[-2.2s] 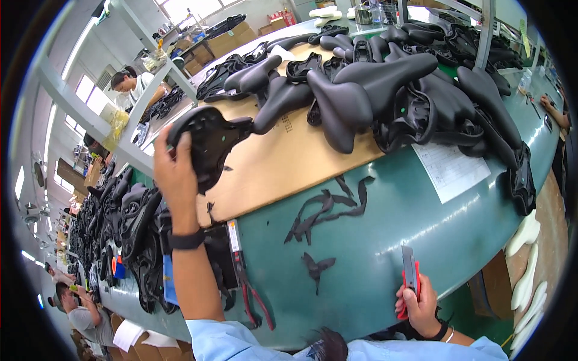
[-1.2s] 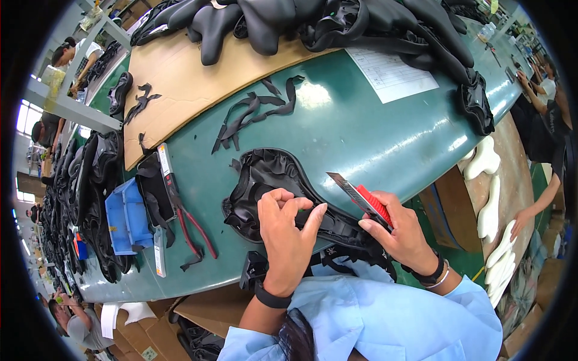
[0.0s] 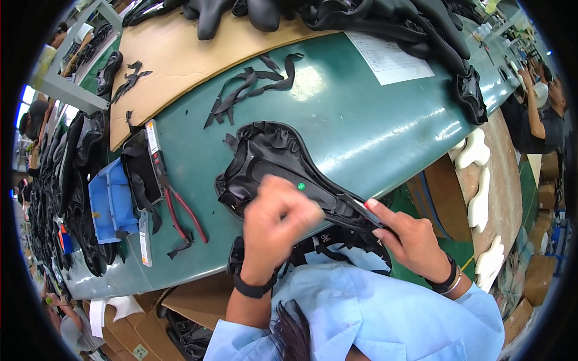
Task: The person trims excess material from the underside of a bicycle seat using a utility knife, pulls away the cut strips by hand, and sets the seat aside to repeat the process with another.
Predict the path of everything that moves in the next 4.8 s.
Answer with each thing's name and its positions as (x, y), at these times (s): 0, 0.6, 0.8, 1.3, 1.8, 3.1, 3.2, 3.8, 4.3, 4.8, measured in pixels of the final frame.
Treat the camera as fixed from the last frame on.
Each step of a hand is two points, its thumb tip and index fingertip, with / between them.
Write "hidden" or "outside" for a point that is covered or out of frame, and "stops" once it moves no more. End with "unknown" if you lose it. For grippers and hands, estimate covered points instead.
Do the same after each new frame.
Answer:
black bicycle seat: (284, 179) (280, 174) (278, 172) (288, 179) (295, 183) (266, 220) (265, 222) (280, 235) stops
red utility knife: (370, 215) (348, 212) (343, 209) (387, 195) (342, 234) (356, 224) (355, 225) (313, 168) (350, 203) (362, 230)
left hand: (323, 224)/(309, 229) (294, 199)/(292, 196) (295, 198)/(293, 194) (323, 187)/(317, 182) (331, 172)/(324, 173) (247, 203)/(234, 184) (246, 205)/(234, 187) (281, 223)/(261, 213) (301, 209)/(287, 218) (274, 200)/(271, 210)
right hand: (378, 234)/(373, 200) (369, 221)/(335, 214) (371, 218)/(328, 212) (390, 208)/(390, 166) (341, 242)/(345, 202) (366, 232)/(336, 212) (364, 234)/(338, 210) (313, 192)/(309, 151) (359, 223)/(330, 200) (370, 251)/(349, 219)

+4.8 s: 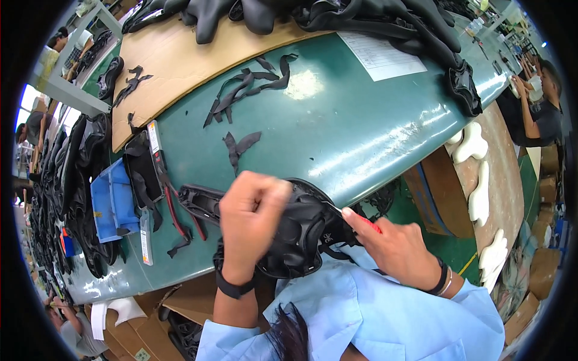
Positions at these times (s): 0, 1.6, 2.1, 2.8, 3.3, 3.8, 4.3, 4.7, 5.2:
black bicycle seat: (280, 226) (276, 180) (275, 176) (279, 174) (286, 202) (313, 218) (293, 196) (295, 216) (291, 213)
red utility knife: (361, 221) (343, 180) (355, 207) (350, 209) (355, 166) (353, 158) (360, 175) (348, 177) (348, 217)
long black trim strip: hidden hidden hidden hidden hidden hidden (276, 152) (289, 160) (149, 110)
left hand: (273, 189)/(271, 200) (312, 114)/(306, 130) (282, 98)/(290, 121) (305, 142)/(297, 160) (275, 177)/(252, 188) (314, 199)/(309, 177) (237, 114)/(242, 130) (282, 158)/(272, 172) (210, 139)/(166, 134)
right hand: (370, 243)/(348, 209) (343, 185)/(341, 152) (362, 223)/(345, 181) (356, 230)/(349, 189) (365, 176)/(340, 149) (367, 166)/(335, 149) (371, 195)/(338, 160) (361, 196)/(325, 163) (354, 235)/(354, 190)

